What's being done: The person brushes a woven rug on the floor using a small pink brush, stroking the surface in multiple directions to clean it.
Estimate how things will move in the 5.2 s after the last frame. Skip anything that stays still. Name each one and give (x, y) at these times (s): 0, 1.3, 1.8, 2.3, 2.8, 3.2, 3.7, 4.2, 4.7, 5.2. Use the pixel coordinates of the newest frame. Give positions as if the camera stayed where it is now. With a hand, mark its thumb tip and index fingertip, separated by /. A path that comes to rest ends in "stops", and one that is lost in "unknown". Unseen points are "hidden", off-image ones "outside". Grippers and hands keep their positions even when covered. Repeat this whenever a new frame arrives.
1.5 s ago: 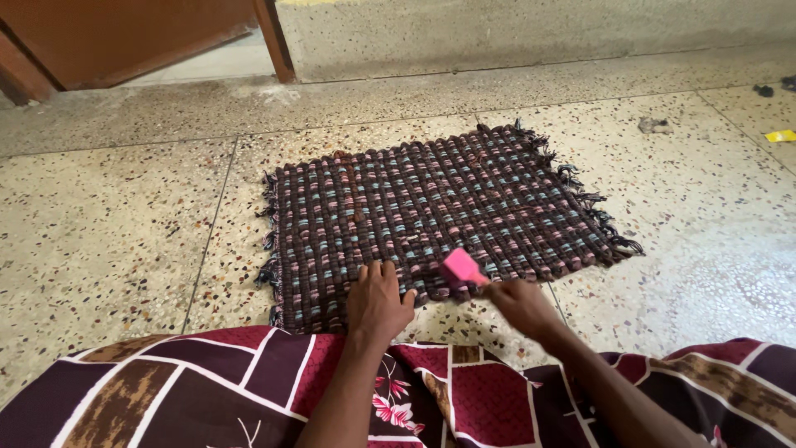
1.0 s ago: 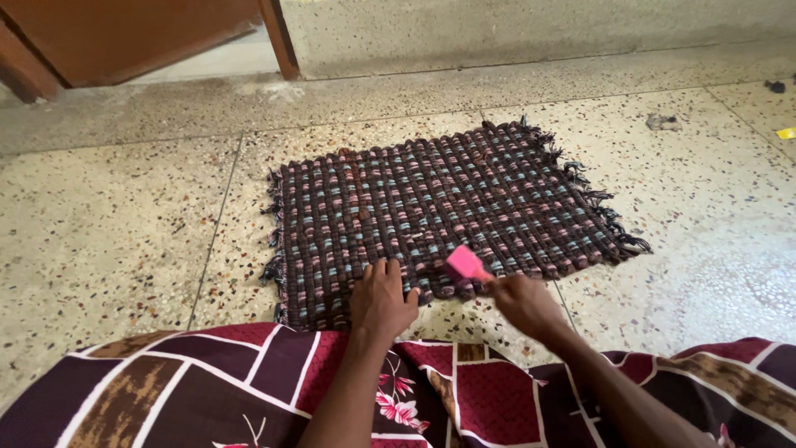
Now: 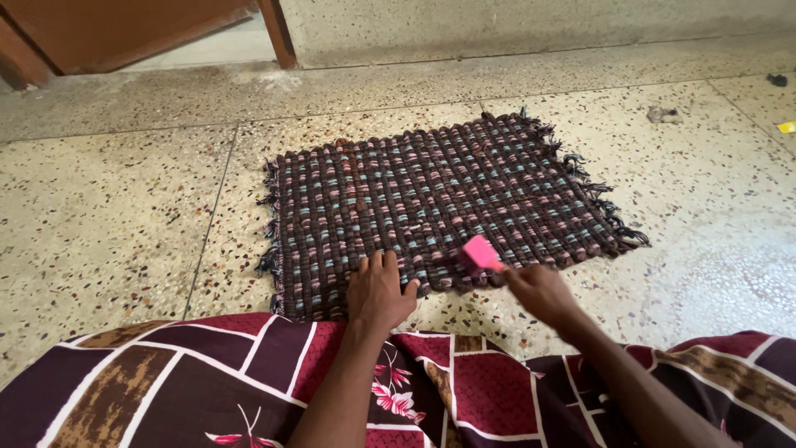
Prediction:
small pink brush: (485, 255) (499, 246) (508, 246) (523, 240) (536, 237) (525, 246) (529, 248) (537, 244) (532, 244) (516, 246)
left hand: (413, 287)/(389, 260) (410, 290)/(376, 259) (400, 290)/(369, 257) (421, 288)/(410, 269) (420, 299)/(412, 274) (412, 299)/(404, 272) stops
right hand: (507, 271)/(510, 296) (520, 268)/(516, 290) (528, 266)/(527, 290) (538, 257)/(543, 289) (551, 258)/(550, 284) (546, 262)/(553, 289) (548, 266)/(555, 290) (554, 263)/(559, 294) (552, 263)/(556, 286) (536, 263)/(547, 294)

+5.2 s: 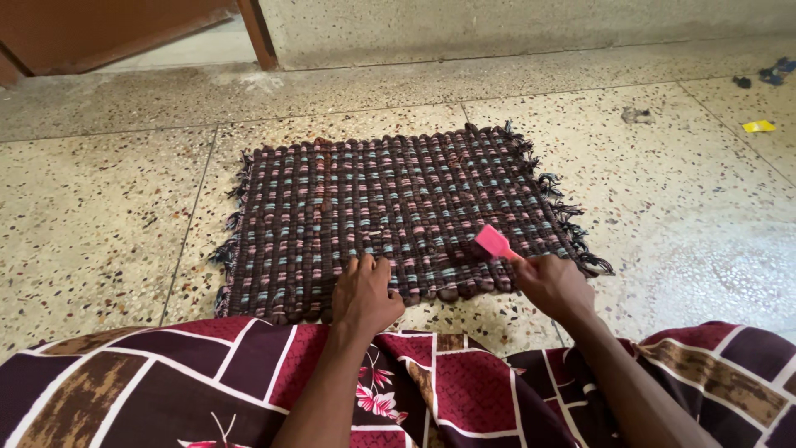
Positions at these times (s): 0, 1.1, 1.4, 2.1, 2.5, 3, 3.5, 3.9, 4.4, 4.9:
small pink brush: (496, 245) (464, 267) (508, 247) (459, 270) (492, 253) (500, 250) (498, 244) (519, 244) (511, 245) (516, 238)
right hand: (515, 262)/(527, 292) (495, 276)/(497, 293) (527, 260)/(536, 285) (488, 278)/(492, 296) (512, 265)/(524, 292) (518, 263)/(526, 277) (520, 261)/(524, 282) (537, 257)/(546, 285) (528, 259)/(539, 290) (536, 257)/(541, 285)

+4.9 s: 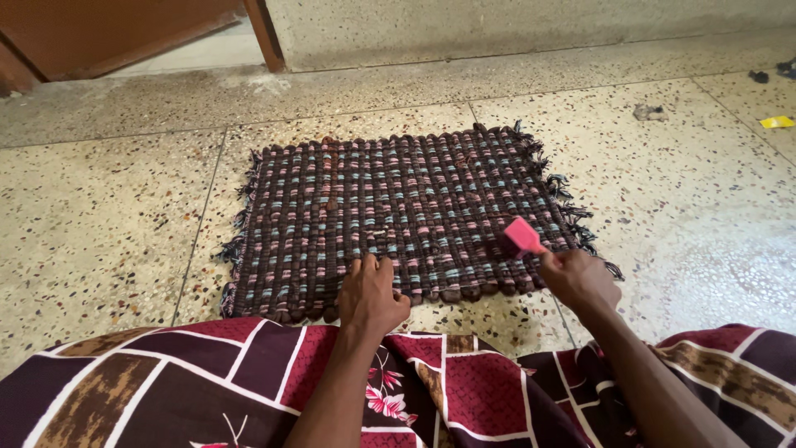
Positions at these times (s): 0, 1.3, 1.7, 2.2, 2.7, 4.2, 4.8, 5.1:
small pink brush: (526, 238) (497, 247) (479, 268) (472, 272) (468, 277) (482, 275) (485, 258) (452, 233)
dark woven rug: (404, 215) (375, 208) (374, 210) (378, 203) (365, 194) stops
left hand: (398, 302)/(382, 274) (345, 293)/(325, 260) (413, 306)/(389, 265) (402, 298)/(388, 259) (364, 293)/(349, 259) (393, 286)/(379, 271) (399, 280)/(364, 259) (411, 284)/(367, 252)
right hand: (546, 258)/(552, 286) (519, 263)/(521, 286) (510, 276)/(519, 298) (503, 281)/(511, 306) (497, 285)/(515, 310) (509, 278)/(530, 300) (511, 271)/(519, 293) (482, 258)/(476, 252)

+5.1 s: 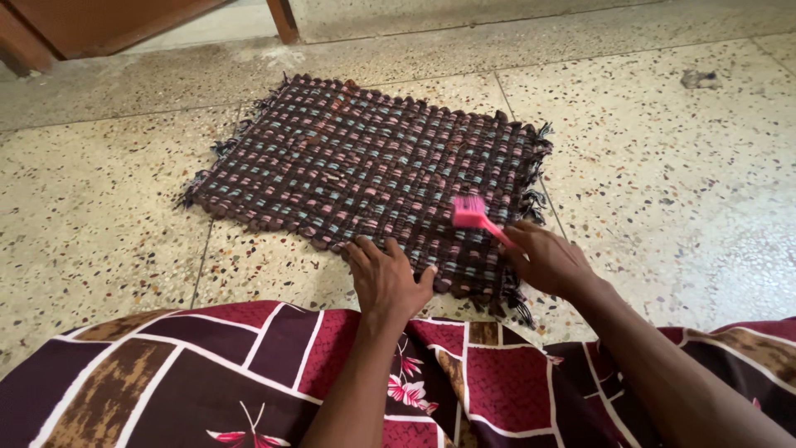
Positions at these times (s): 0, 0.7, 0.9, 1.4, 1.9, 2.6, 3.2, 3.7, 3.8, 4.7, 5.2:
small pink brush: (474, 217) (483, 241) (469, 240) (518, 219) (527, 223) (508, 228) (505, 235) (535, 217) (504, 227) (624, 200) (481, 245)
dark woven rug: (379, 175) (413, 170) stops
left hand: (430, 271)/(383, 237) (390, 279)/(376, 235) (407, 279)/(395, 252) (433, 280)/(406, 254) (448, 303)/(408, 252) (451, 300)/(408, 259) (448, 318)/(408, 257) (449, 320)/(408, 254) (451, 319)/(409, 256) (427, 315)/(391, 253) (434, 301)/(392, 256)
right hand: (506, 243)/(500, 237) (509, 276)/(517, 292) (498, 267)/(500, 290) (542, 242)/(551, 270) (550, 244)/(550, 265) (531, 250)/(530, 274) (531, 258)/(532, 281) (553, 240)/(552, 258) (530, 254)/(526, 274) (620, 222)/(615, 239) (516, 264)/(514, 282)

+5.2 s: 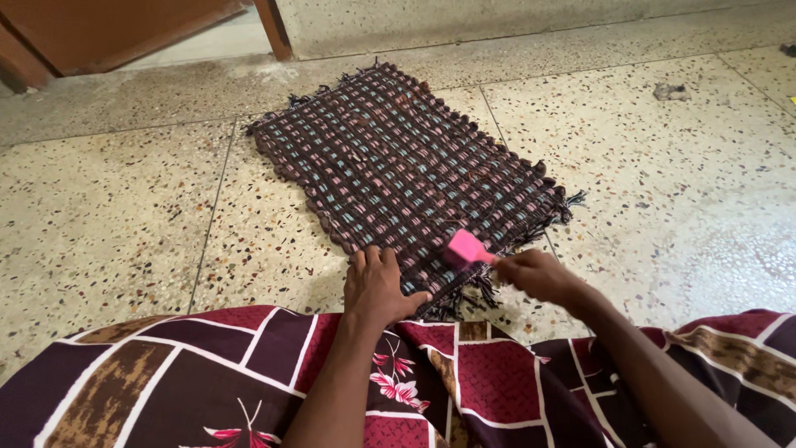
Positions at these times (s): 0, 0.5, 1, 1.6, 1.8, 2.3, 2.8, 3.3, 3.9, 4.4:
small pink brush: (470, 248) (464, 245) (495, 221) (526, 203) (460, 224) (521, 222) (488, 218) (597, 203) (532, 219) (494, 231)
dark woven rug: (404, 175) (405, 179) (405, 179) (408, 184) (417, 190) (450, 194) (447, 204) (445, 220) (444, 228) (443, 242)
left hand: (427, 301)/(386, 259) (423, 303)/(384, 255) (426, 304)/(387, 256) (447, 314)/(404, 263) (465, 312)/(431, 285) (433, 288)/(415, 247) (456, 310)/(437, 283) (469, 327)/(448, 313) (476, 334)/(456, 328) (495, 348)/(456, 348)
right hand: (503, 265)/(502, 282) (494, 266)/(503, 288) (514, 247)/(521, 272) (537, 231)/(532, 255) (487, 258)/(488, 273) (549, 241)/(559, 268) (517, 248)/(517, 273) (606, 231)/(607, 245) (561, 238)/(561, 255) (528, 250)/(530, 273)

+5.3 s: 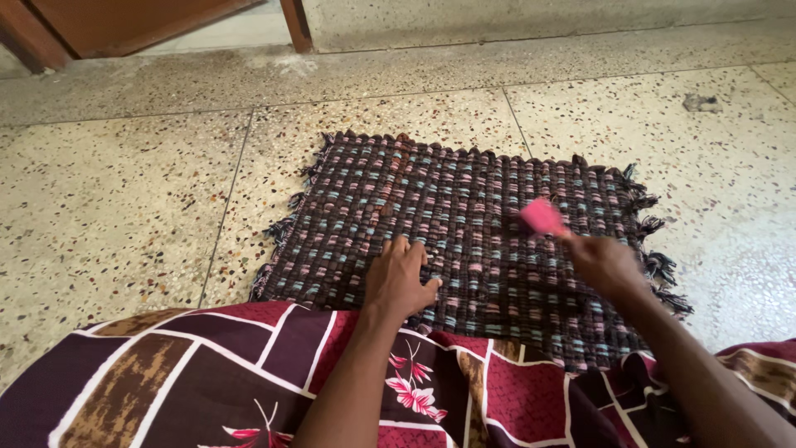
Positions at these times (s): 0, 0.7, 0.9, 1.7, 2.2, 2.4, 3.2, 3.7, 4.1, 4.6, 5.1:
small pink brush: (546, 219) (543, 211) (536, 205) (505, 222) (592, 192) (527, 203) (524, 213) (532, 209) (562, 195) (552, 203) (578, 199)
right hand: (575, 241)/(572, 268) (571, 240)/(566, 252) (562, 237)/(552, 254) (536, 251)/(539, 271) (604, 225)/(595, 233) (560, 237)/(558, 257) (558, 238)/(560, 259) (563, 234)/(564, 260) (587, 224)/(579, 247) (578, 225)/(578, 252) (601, 224)/(594, 247)

